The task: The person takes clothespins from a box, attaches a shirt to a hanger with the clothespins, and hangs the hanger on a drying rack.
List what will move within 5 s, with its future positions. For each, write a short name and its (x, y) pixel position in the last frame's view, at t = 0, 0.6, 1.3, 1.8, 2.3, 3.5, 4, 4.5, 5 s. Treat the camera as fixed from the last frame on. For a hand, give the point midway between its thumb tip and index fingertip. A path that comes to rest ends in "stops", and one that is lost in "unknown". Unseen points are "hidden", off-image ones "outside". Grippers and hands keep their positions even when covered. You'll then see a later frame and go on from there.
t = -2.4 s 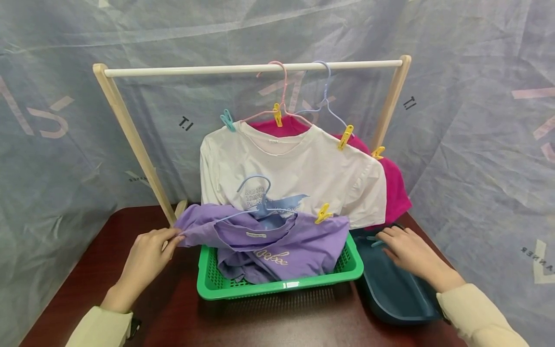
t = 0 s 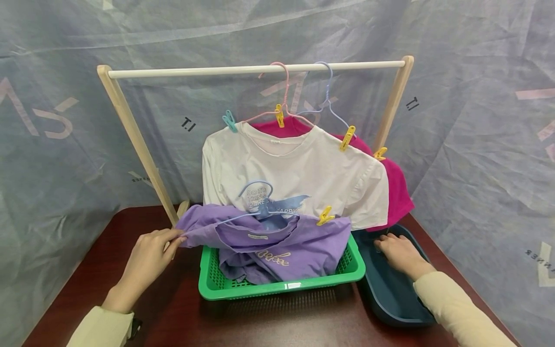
teal clothespin: (374, 241) (371, 241) (370, 244) (372, 246) (374, 249) (378, 257) (377, 248) (370, 230) (352, 215)
right hand: (382, 252) (380, 249) (378, 251) (377, 248) (375, 251) (374, 253) (374, 245) (371, 229) (351, 215)

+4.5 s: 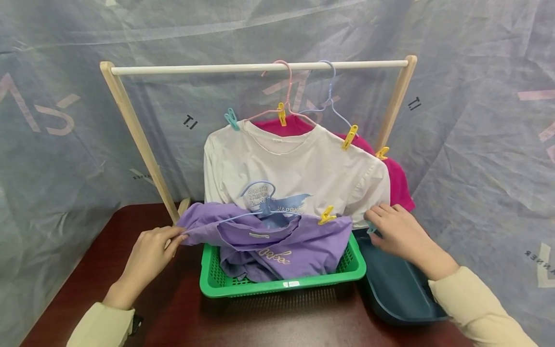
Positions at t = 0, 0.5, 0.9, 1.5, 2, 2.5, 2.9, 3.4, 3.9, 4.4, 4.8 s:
light blue wire hanger: (265, 210) (265, 209) (266, 203) stops
teal clothespin: (371, 229) (354, 215) hidden hidden hidden hidden hidden hidden hidden hidden (204, 219)
right hand: (373, 228) (353, 215) (331, 216) (300, 224) (261, 231) (233, 221) (216, 214) (206, 214) (204, 218) (200, 216) (206, 213)

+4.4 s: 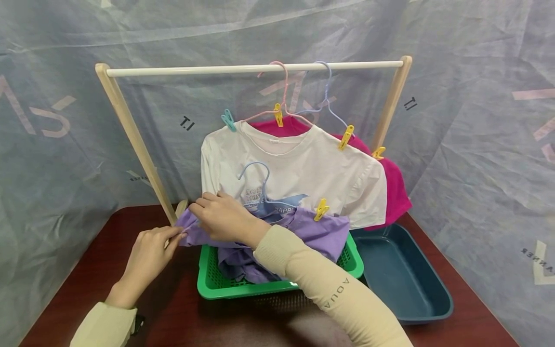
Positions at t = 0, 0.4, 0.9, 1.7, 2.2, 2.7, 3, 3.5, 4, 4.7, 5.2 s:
purple T-shirt: (266, 246) (267, 246) (268, 246) (268, 244) (268, 244) (268, 243) (268, 243) (267, 242) (264, 234) (257, 208) (250, 193)
light blue wire hanger: (263, 200) (263, 200) (262, 186) (263, 200) (263, 200) (263, 200) (263, 202) (260, 198) (253, 179) (241, 127) (233, 100)
teal clothespin: hidden (201, 220) (201, 219) (200, 218) (200, 219) (201, 219) (200, 219) (198, 217) (188, 197) (171, 149) (163, 121)
yellow clothespin: (321, 209) (321, 209) (321, 209) (321, 210) (321, 210) (321, 210) (322, 211) (323, 210) (323, 193) (318, 146) (308, 120)
left hand: (183, 233) (183, 233) (183, 233) (183, 233) (183, 233) (183, 234) (183, 233) (181, 231) (174, 215) (158, 168) (150, 140)
right hand: (197, 217) (203, 214) (235, 214) (317, 206) (332, 217) (334, 223) (333, 224) (333, 220) (336, 203) (335, 158) (324, 135)

